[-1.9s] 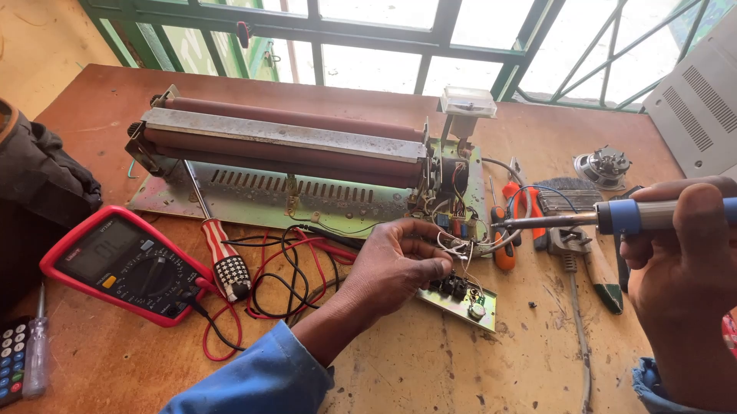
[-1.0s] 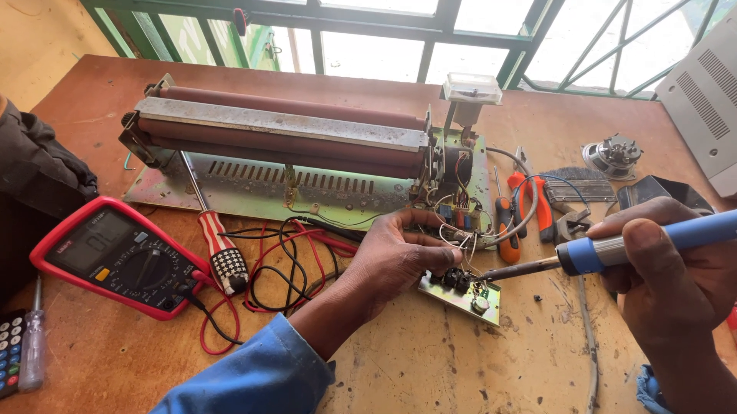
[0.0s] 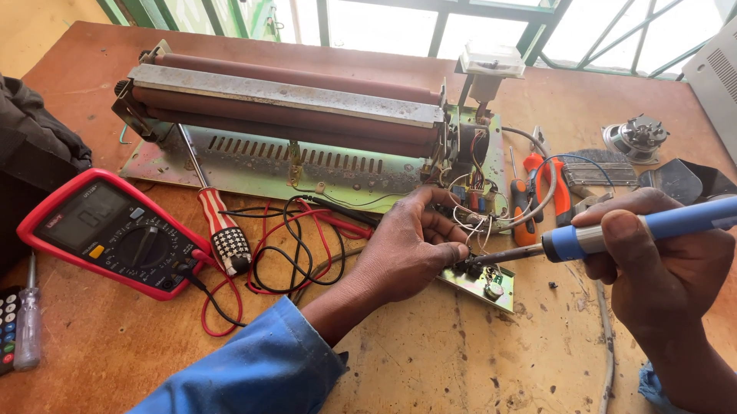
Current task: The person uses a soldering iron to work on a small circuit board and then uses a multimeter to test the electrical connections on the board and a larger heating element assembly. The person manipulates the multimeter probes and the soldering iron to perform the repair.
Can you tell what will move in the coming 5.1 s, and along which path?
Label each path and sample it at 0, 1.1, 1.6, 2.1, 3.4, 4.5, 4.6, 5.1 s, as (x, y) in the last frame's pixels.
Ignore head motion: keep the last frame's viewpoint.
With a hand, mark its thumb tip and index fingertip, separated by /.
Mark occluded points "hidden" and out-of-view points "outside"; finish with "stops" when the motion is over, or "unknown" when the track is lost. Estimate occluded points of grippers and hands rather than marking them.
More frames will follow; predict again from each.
blue and grey soldering iron: (590, 239) (587, 230) (587, 231) (589, 232) (602, 233) (610, 232) stops
right hand: (615, 211)/(584, 220) (603, 201)/(583, 217) (607, 201)/(584, 218) (613, 201)/(584, 217) (626, 202)/(591, 222) (636, 200)/(600, 222) stops

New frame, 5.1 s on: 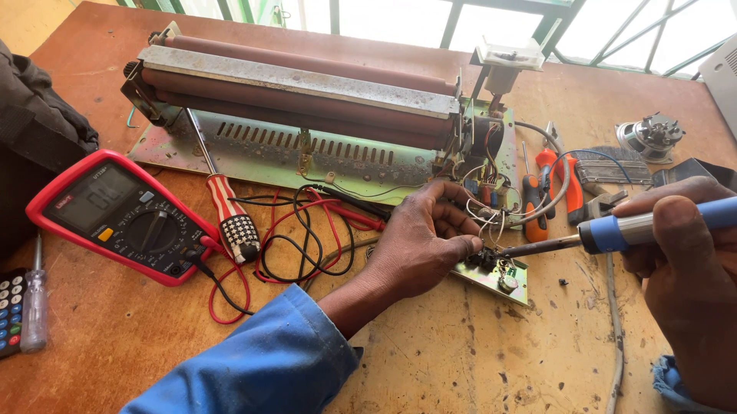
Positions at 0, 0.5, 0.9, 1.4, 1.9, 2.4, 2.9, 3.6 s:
right hand: (667, 198)/(624, 220) (672, 198)/(626, 220) (680, 196)/(631, 217) stops

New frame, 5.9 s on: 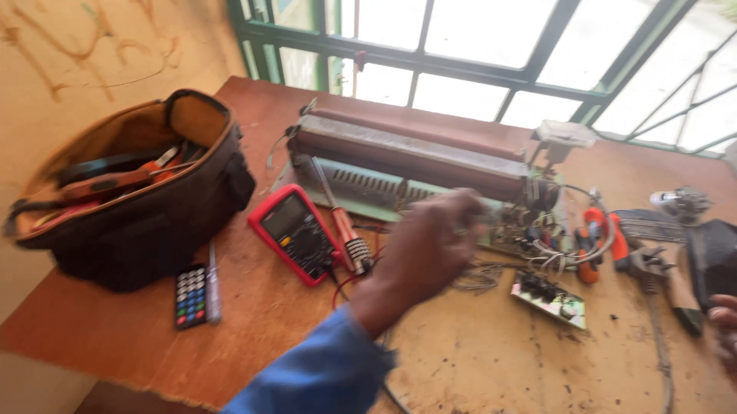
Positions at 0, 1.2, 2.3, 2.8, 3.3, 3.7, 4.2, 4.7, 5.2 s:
red multimeter probe with lead: hidden hidden hidden outside (566, 172) (724, 125) (552, 153) (450, 204) (450, 212)
black multimeter probe with lead: hidden hidden hidden hidden (657, 190) outside (646, 173) (642, 185) (604, 201)
left hand: (483, 230)/(486, 214) (426, 187)/(428, 174) (465, 242)/(459, 251) (554, 209)/(547, 173) (613, 181)/(606, 165) (421, 86)/(452, 136) (574, 167)/(575, 166) (462, 211)/(468, 206) (461, 217)/(461, 214)
right hand: outside/(712, 303) (451, 254)/(460, 249) unknown

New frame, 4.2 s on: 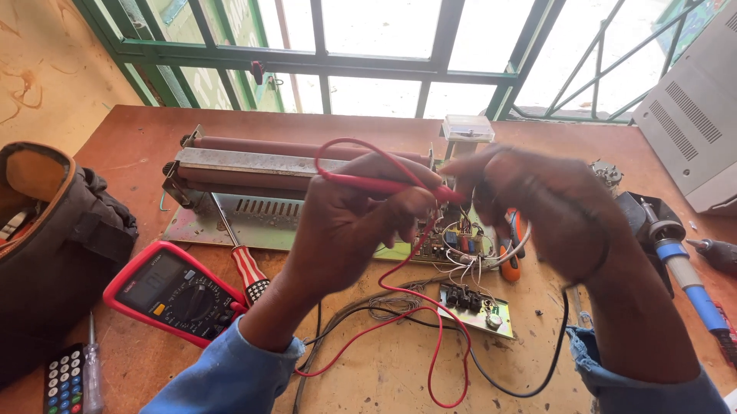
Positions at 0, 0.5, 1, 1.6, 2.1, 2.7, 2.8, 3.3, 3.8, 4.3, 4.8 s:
red multimeter probe with lead: (391, 189) (348, 228) (355, 233) (359, 232) (367, 227) (368, 227) (369, 227) (368, 226) (361, 229) stops
black multimeter probe with lead: (507, 191) (538, 180) (502, 203) (490, 203) (493, 188) (496, 192) (499, 189) (501, 188) (496, 201) (506, 194) (491, 198)
left hand: (427, 197)/(434, 191) (366, 231)/(374, 223) (370, 235)/(372, 230) (372, 236)/(375, 232) (371, 235)/(374, 227) (371, 233)/(372, 229) (371, 233)/(374, 229) (369, 233)/(371, 231) (369, 233)/(368, 236) (373, 233)/(374, 229) (372, 233)/(367, 234)
right hand: (500, 167)/(453, 179) (521, 167)/(501, 184) (477, 215)/(501, 248) (477, 221)/(476, 227) (476, 204)/(480, 209) (480, 203)/(484, 212) (483, 202)/(485, 211) (482, 203)/(487, 211) (477, 213)/(481, 225) (483, 192)/(481, 210) (475, 200)/(478, 214)

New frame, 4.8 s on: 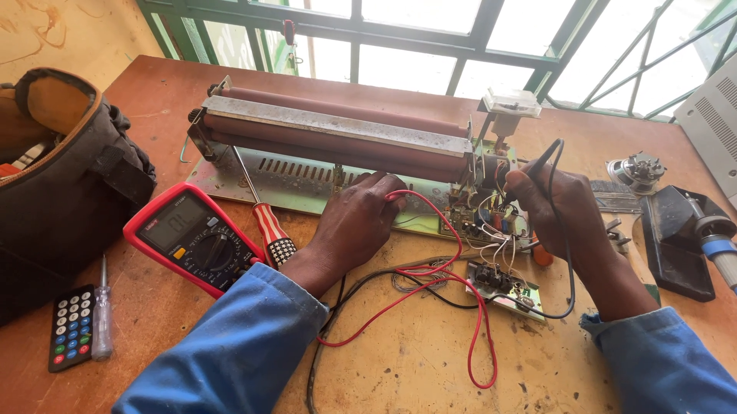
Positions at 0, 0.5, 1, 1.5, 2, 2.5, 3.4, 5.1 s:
red multimeter probe with lead: (390, 197) (392, 195) (392, 196) (392, 196) (445, 181) (497, 184) (502, 187) (503, 173)
black multimeter probe with lead: (530, 175) (521, 174) (542, 170) (524, 177) (564, 164) (554, 175) (552, 173) hidden
left hand: (401, 201)/(395, 202) (400, 200)/(396, 200) (401, 201)/(398, 200) (400, 201)/(396, 201) (467, 190)/(470, 190) (514, 196)/(503, 193) (512, 198)/(498, 194) (492, 205)/(499, 189)
right hand: (513, 175)/(512, 192) (501, 184)/(509, 198) (519, 171)/(515, 195) (504, 182)/(507, 198) (543, 162)/(532, 182) (537, 170)/(527, 195) (532, 172)/(524, 199) unknown

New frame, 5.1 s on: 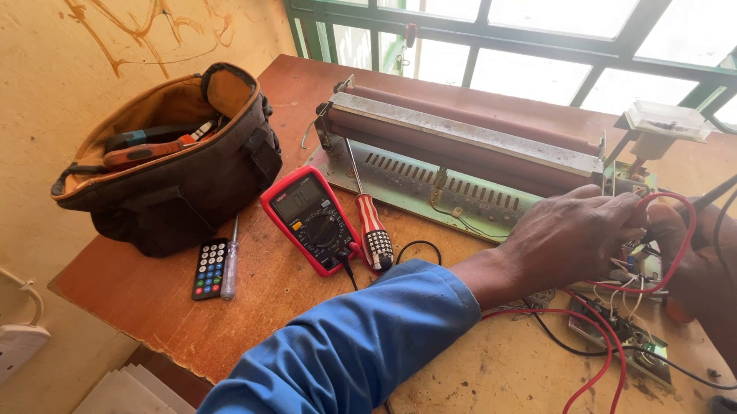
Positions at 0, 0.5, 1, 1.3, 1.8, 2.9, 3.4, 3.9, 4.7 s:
red multimeter probe with lead: (640, 207) (630, 216) (627, 225) stops
black multimeter probe with lead: hidden (695, 218) (690, 217) (696, 218) (708, 219) (688, 218) (679, 211) (680, 211) (692, 218)
left hand: (618, 240)/(631, 224) (620, 236)/(625, 229) (640, 244)/(632, 235) stops

